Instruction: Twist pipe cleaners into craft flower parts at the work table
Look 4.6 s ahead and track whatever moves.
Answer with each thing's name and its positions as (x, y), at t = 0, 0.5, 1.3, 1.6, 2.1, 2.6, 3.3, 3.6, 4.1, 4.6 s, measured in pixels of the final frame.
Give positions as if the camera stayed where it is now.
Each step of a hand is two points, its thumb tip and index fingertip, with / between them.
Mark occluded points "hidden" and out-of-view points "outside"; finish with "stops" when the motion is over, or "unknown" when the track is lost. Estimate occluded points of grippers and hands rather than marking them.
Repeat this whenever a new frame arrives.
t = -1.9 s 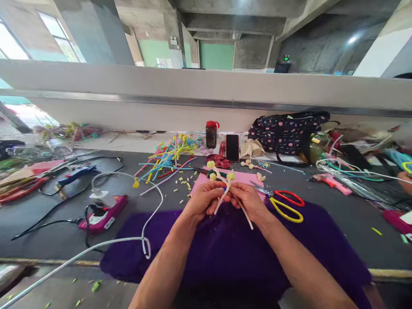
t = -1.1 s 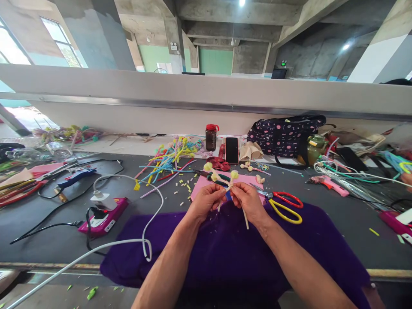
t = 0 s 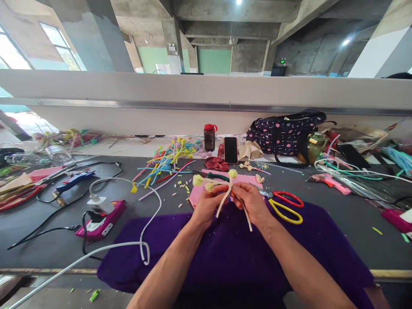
cream pipe cleaner sprig with yellow buds: (229, 185) (228, 186) (226, 189) (228, 191) (232, 194) (235, 200) (229, 194) (224, 189) (232, 199) (234, 201)
left hand: (229, 193)/(230, 188) (228, 192)/(228, 186) (225, 189)/(224, 194) (227, 192)/(226, 195) (232, 196)/(233, 200) (232, 198)/(233, 202) (228, 192)/(226, 199) (221, 187)/(221, 194) (227, 199)/(225, 205) (232, 205)/(229, 211)
right hand: (233, 188)/(232, 193) (230, 190)/(228, 192) (229, 196)/(226, 193) (237, 187)/(233, 184) (235, 189)/(232, 192) (236, 189)/(235, 192) (233, 194)/(230, 193) (232, 194)/(227, 193) (232, 194)/(229, 194) (231, 194)/(227, 198)

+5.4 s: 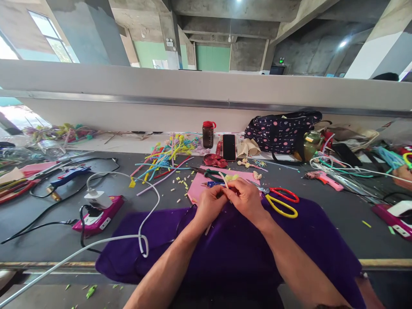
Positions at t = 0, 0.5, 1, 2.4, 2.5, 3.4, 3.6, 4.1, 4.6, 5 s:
cream pipe cleaner sprig with yellow buds: (226, 187) (224, 186) (226, 194) (217, 187) (217, 187) (220, 188) (219, 187) stops
left hand: (228, 195)/(229, 197) (224, 186)/(224, 189) (226, 190)/(228, 192) (217, 183)/(214, 187) (217, 183)/(215, 186) (222, 186)/(221, 187) (218, 184)/(220, 186) (220, 184)/(219, 192) stops
right hand: (227, 190)/(226, 188) (230, 189)/(228, 191) (232, 193)/(230, 192) (219, 197)/(216, 199) (219, 197)/(216, 199) (223, 191)/(222, 195) (223, 190)/(224, 196) (223, 191)/(226, 199) (224, 190)/(221, 194) (223, 189)/(222, 188)

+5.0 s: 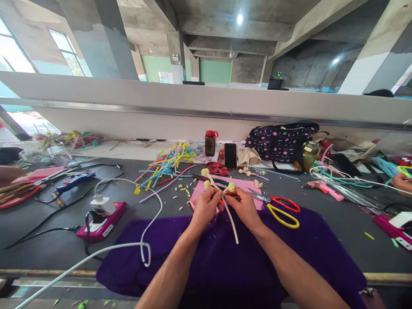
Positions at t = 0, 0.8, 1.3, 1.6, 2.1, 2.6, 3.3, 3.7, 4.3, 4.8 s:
cream pipe cleaner sprig with yellow buds: (221, 192) (223, 194) (224, 195) (224, 193) (225, 193) (224, 193) (223, 192) (222, 193) (231, 194) (233, 199)
left hand: (223, 192)/(224, 199) (226, 200)/(228, 198) (225, 200)/(228, 205) (225, 201)/(229, 207) (227, 200)/(230, 203) (226, 195)/(231, 192) (223, 192)/(226, 187) (224, 201)/(227, 200) (230, 199)/(232, 206) (233, 203)/(234, 212)
right hand: (226, 196)/(225, 196) (227, 197)/(227, 193) (227, 197)/(227, 197) (228, 196)/(229, 199) (228, 196)/(228, 196) (230, 193)/(228, 194) (228, 198)/(227, 199) (231, 193)/(227, 194) (233, 192)/(232, 192) (238, 190)/(233, 194)

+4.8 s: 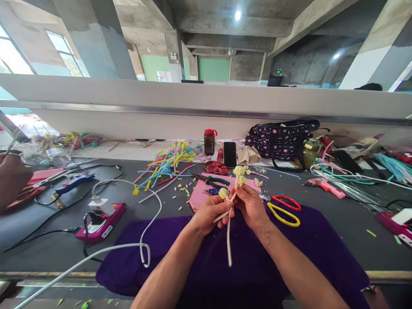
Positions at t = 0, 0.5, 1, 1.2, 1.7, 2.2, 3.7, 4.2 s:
cream pipe cleaner sprig with yellow buds: (232, 198) (226, 193) (219, 191) (219, 190) (219, 192) (219, 194) (214, 193) (217, 190)
left hand: (232, 203)/(233, 212) (227, 196)/(226, 195) (221, 193)/(220, 193) (221, 193)/(222, 191) (223, 197)/(224, 192) (226, 199)/(226, 196) (217, 191)/(216, 189) (228, 200)/(227, 193)
right hand: (237, 189)/(233, 193) (234, 187)/(229, 189) (228, 202)/(222, 193) (231, 199)/(223, 193) (231, 197)/(226, 195) (230, 197)/(227, 200) (232, 195)/(229, 197) (232, 194)/(229, 196)

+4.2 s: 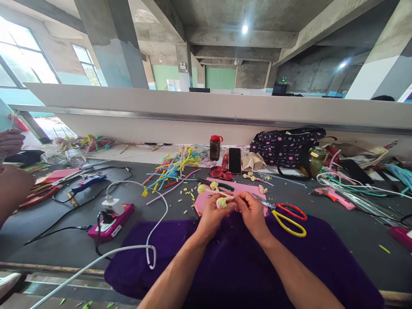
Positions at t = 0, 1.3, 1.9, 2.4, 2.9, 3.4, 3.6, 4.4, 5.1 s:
left hand: (234, 205)/(232, 197) (229, 201)/(228, 191) (228, 202)/(227, 194) (221, 194)/(227, 192) (228, 203)/(228, 197) (231, 206)/(231, 204) stops
right hand: (237, 199)/(235, 201) (232, 202)/(231, 208) (236, 199)/(232, 207) (234, 204)/(232, 206) (236, 205)/(232, 207) (237, 204)/(235, 206) (237, 203)/(235, 204) (236, 206)/(237, 211) (237, 205)/(237, 209)

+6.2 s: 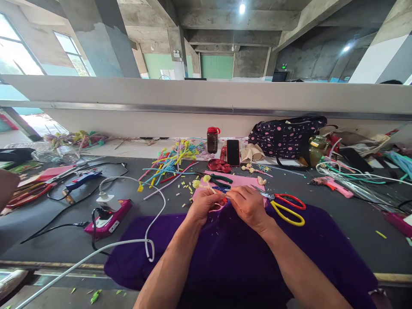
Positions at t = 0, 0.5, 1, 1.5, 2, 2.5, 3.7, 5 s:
right hand: (232, 198)/(226, 196) (231, 201)/(232, 207) (232, 200)/(232, 205) (227, 204)/(223, 188) (231, 200)/(226, 194) (232, 197)/(233, 205) (230, 199)/(226, 200) (227, 199)/(225, 200)

